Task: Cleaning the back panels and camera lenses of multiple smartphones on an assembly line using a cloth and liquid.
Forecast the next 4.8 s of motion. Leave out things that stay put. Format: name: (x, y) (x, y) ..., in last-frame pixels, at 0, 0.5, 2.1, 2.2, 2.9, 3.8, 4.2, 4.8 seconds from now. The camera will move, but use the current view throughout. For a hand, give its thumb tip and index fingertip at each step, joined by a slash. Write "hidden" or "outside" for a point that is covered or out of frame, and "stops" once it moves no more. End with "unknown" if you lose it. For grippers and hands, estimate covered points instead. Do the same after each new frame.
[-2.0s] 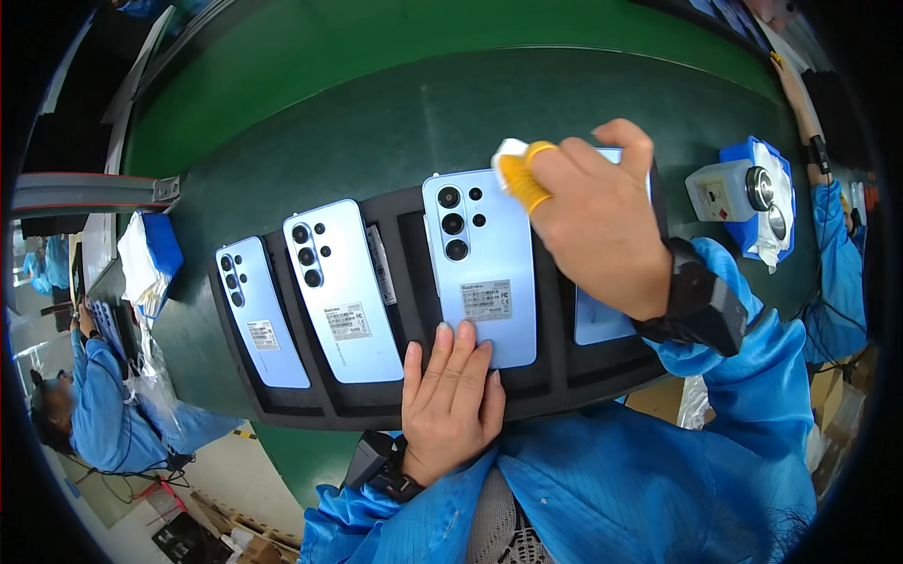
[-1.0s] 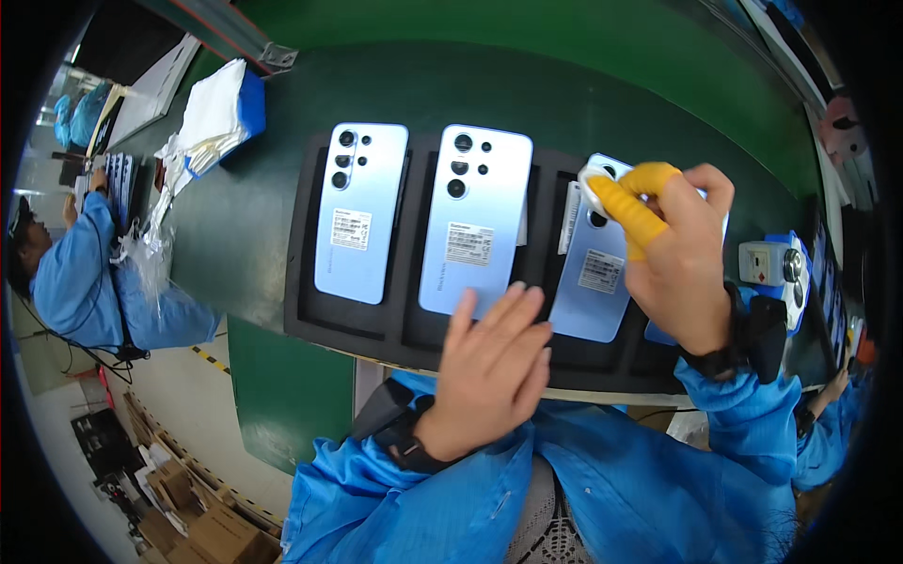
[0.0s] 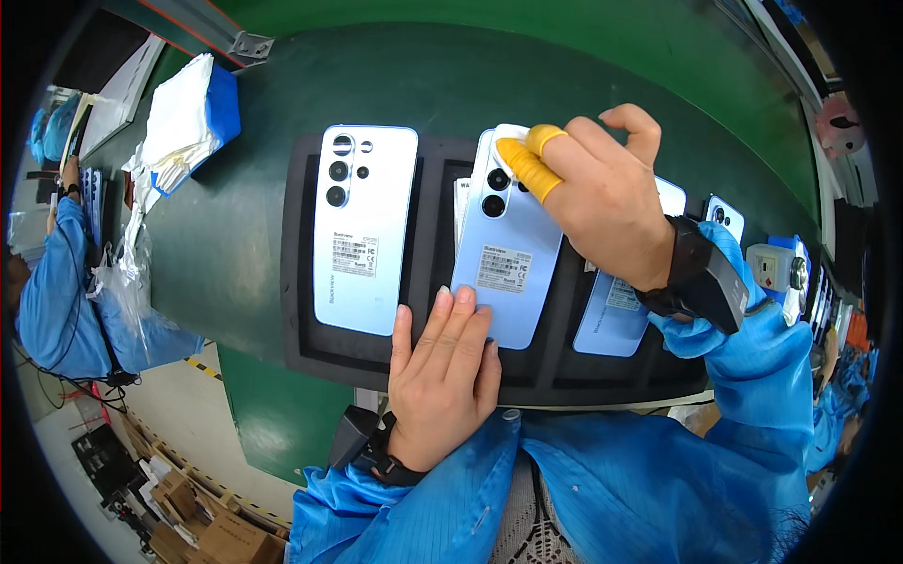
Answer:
small white wiping cloth: (508, 144) (509, 141) (525, 209) (510, 234) (485, 146) (579, 128) (459, 137) (379, 203)
left hand: (482, 349)/(481, 311) (477, 350)/(478, 314) (478, 352)/(475, 317) (478, 353)/(478, 318) (477, 353)/(478, 319) (477, 349)/(477, 315) (522, 345)/(516, 305) (418, 314)/(398, 276)
right hand: (541, 185)/(542, 185) (542, 187)/(543, 185) (549, 266)/(542, 245) (539, 271)/(532, 250) (532, 177)/(513, 157) (595, 167)/(593, 164) (517, 153)/(479, 133) (421, 208)/(423, 204)

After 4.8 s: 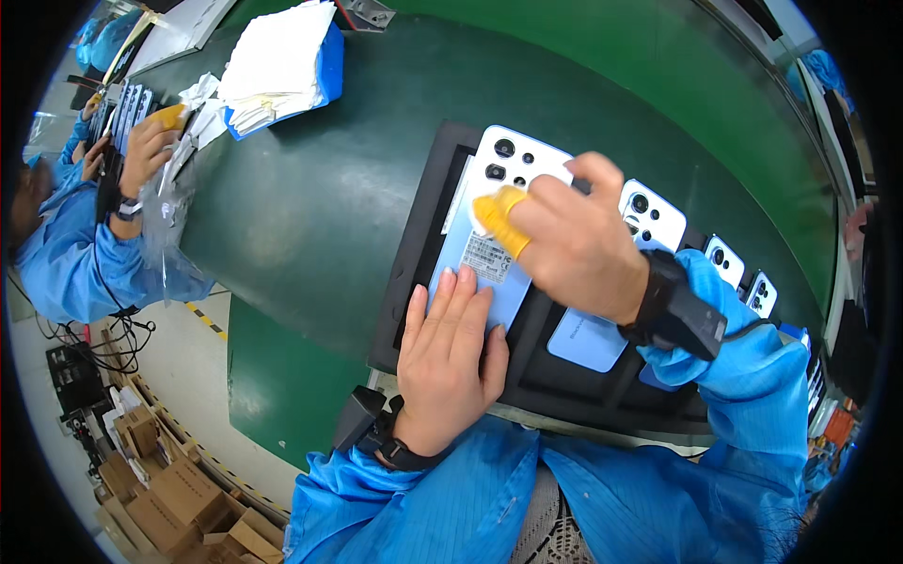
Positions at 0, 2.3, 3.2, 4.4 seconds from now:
small white wiping cloth: (483, 214) (498, 151) (529, 114) (515, 149)
right hand: (523, 232)/(526, 229) (537, 186)/(540, 186) (543, 147)/(542, 147) (550, 186)/(541, 168)

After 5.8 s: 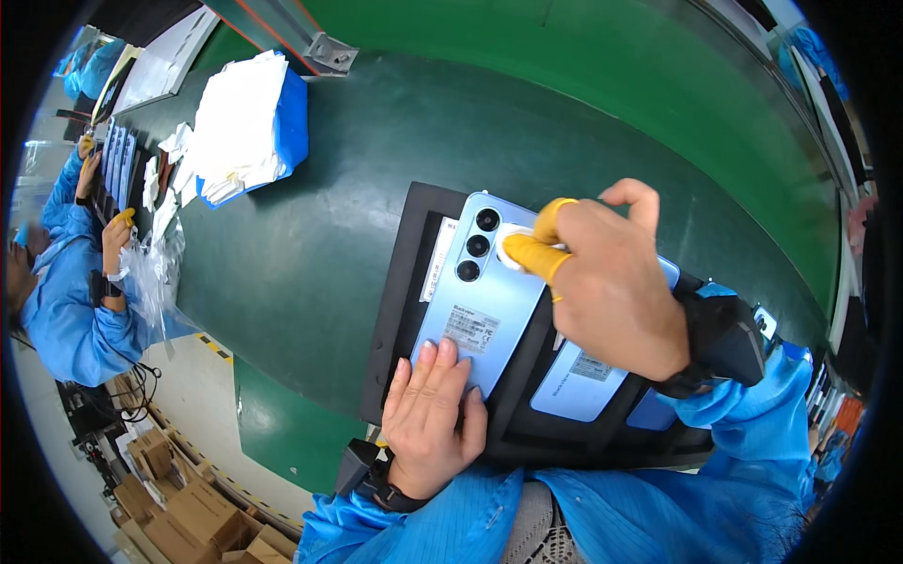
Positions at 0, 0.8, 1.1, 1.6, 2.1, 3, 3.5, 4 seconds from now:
small white wiping cloth: (511, 245) (488, 193) (490, 216) (471, 218) (498, 221) (504, 160) (549, 196) (532, 219)
right hand: (552, 264)/(519, 246) (523, 240)/(519, 229) (530, 256)/(534, 252) (523, 263)/(510, 247) (538, 269)/(539, 262) (544, 186)/(525, 172) (572, 235)/(560, 215) (558, 258)/(545, 241)

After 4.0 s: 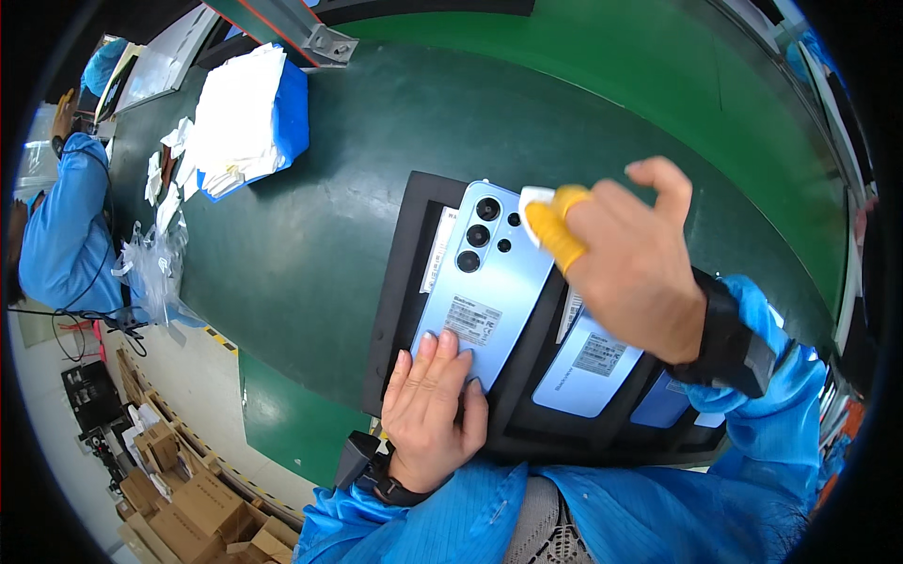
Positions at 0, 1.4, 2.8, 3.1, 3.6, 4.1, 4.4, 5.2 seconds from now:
small white wiping cloth: (533, 209) (467, 343) (479, 384) (539, 371) (688, 364) (640, 383) (635, 422) (685, 420)
right hand: (560, 249)/(547, 231) (486, 388)/(487, 373) (518, 395)/(495, 385) (570, 391)/(559, 378) (701, 387)/(694, 367) (651, 405)/(642, 393) (650, 435)/(640, 425) (690, 430)/(687, 420)

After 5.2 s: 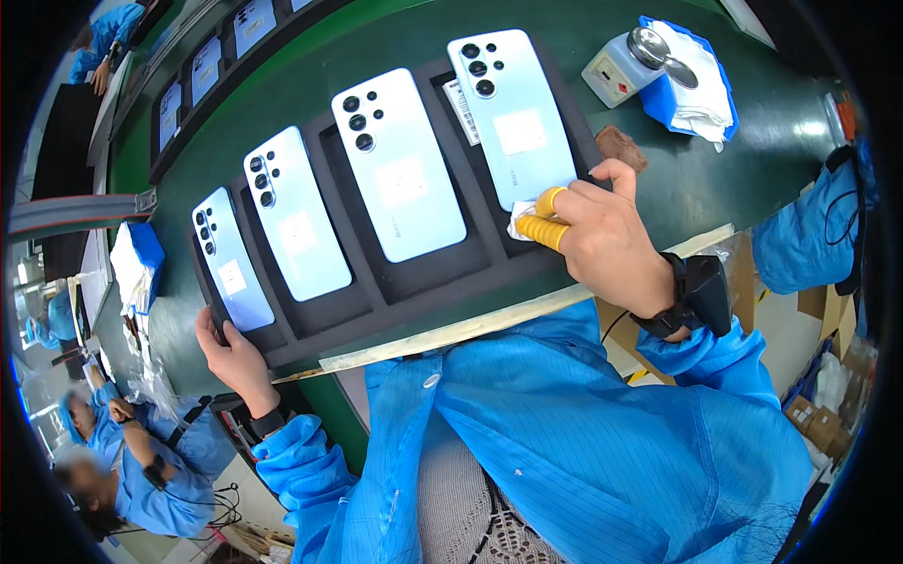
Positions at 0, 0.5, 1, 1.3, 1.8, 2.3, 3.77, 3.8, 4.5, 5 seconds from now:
small white wiping cloth: (522, 220) (499, 194) (566, 162) (614, 183) (643, 145) (643, 145) (643, 145) (643, 145) (661, 121) (658, 50)
black foam phone tray: (346, 214) (346, 214) (346, 214) (346, 214) (381, 218) (379, 218) (378, 215) (373, 212) (365, 221) (365, 221)
left hand: (225, 325)/(207, 309) (220, 325)/(205, 310) (219, 326)/(203, 311) (227, 322)/(208, 311) (231, 292)/(250, 305) (233, 301)/(246, 313) (226, 293)/(243, 310) (224, 295)/(241, 311) (310, 317)/(295, 305) (365, 293)/(350, 276)
right hand: (559, 225)/(536, 218) (535, 222)/(519, 216) (592, 200)/(577, 184) (646, 209)/(634, 180) (614, 222)/(624, 184) (619, 226)/(618, 190) (598, 232)/(597, 194) (594, 229)/(594, 192) (669, 153)/(670, 122) (687, 72)/(680, 47)

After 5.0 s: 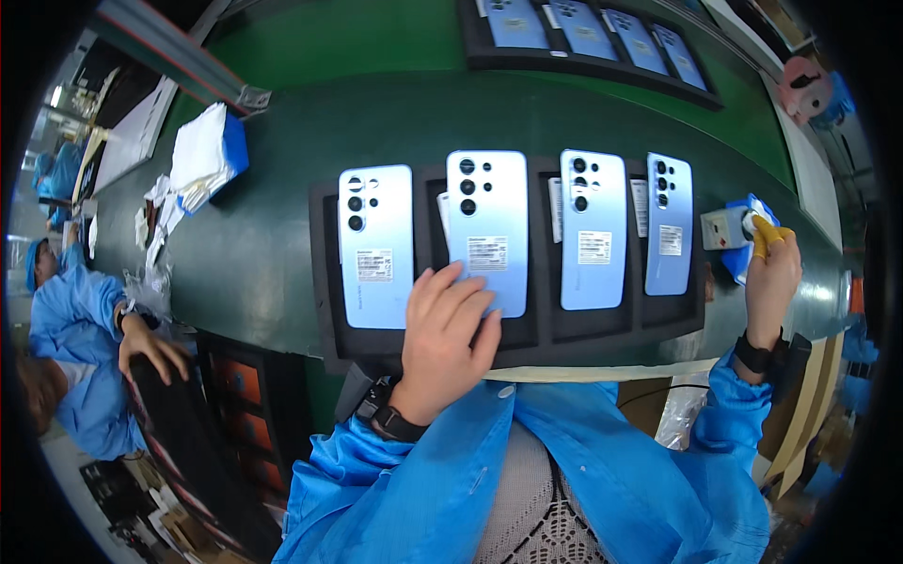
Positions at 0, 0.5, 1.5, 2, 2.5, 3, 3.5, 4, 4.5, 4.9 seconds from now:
small white wiping cloth: (751, 223) (462, 212) (503, 196) (464, 191) (487, 186) (469, 161) (503, 187) (557, 152) (528, 150) (364, 207)
right hand: (760, 244)/(763, 225) (493, 240)/(480, 223) (525, 223)/(522, 218) (492, 216)/(477, 203) (515, 214)/(504, 203) (494, 192)/(493, 186) (524, 228)/(525, 228) (591, 180)/(571, 160) (571, 167)/(544, 147) (403, 223)/(378, 211)

